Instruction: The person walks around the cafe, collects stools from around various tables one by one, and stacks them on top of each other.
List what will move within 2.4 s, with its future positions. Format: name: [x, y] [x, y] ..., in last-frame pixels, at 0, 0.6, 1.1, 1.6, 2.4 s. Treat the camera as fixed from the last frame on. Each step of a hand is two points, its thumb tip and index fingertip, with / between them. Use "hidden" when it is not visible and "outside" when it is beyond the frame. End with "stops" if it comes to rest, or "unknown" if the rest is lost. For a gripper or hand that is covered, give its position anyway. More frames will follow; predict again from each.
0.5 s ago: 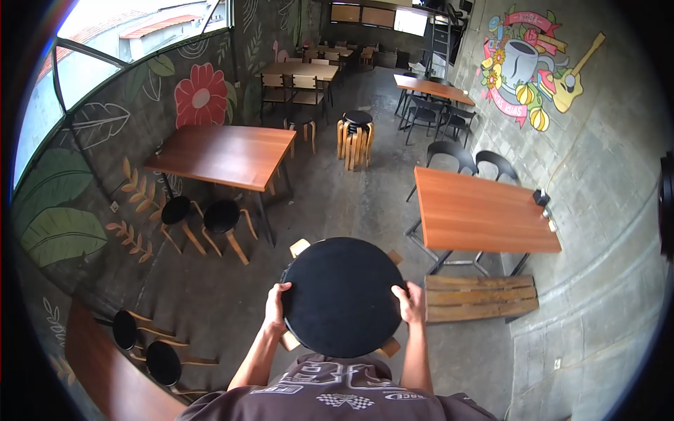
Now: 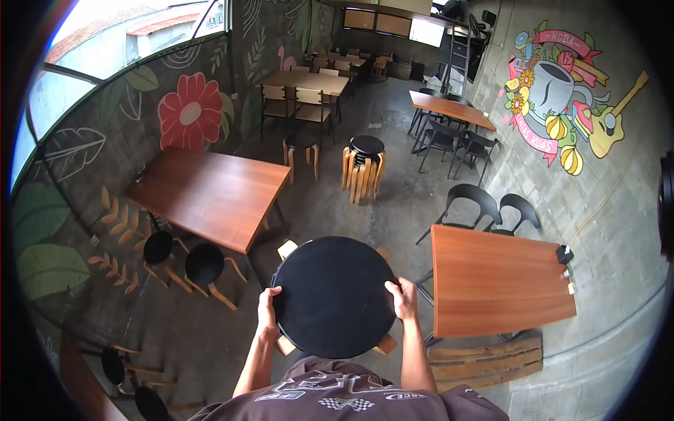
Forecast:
round black stool with wooden legs: [334, 297] [331, 157] [330, 105] [308, 89] [296, 93]
left hand: [276, 287]/[284, 289] [297, 152]/[301, 157] [303, 102]/[304, 107] [287, 90]/[289, 93] [282, 97]/[284, 99]
right hand: [389, 281]/[393, 290] [365, 150]/[369, 157] [352, 100]/[352, 105] [324, 83]/[326, 86] [303, 87]/[306, 88]

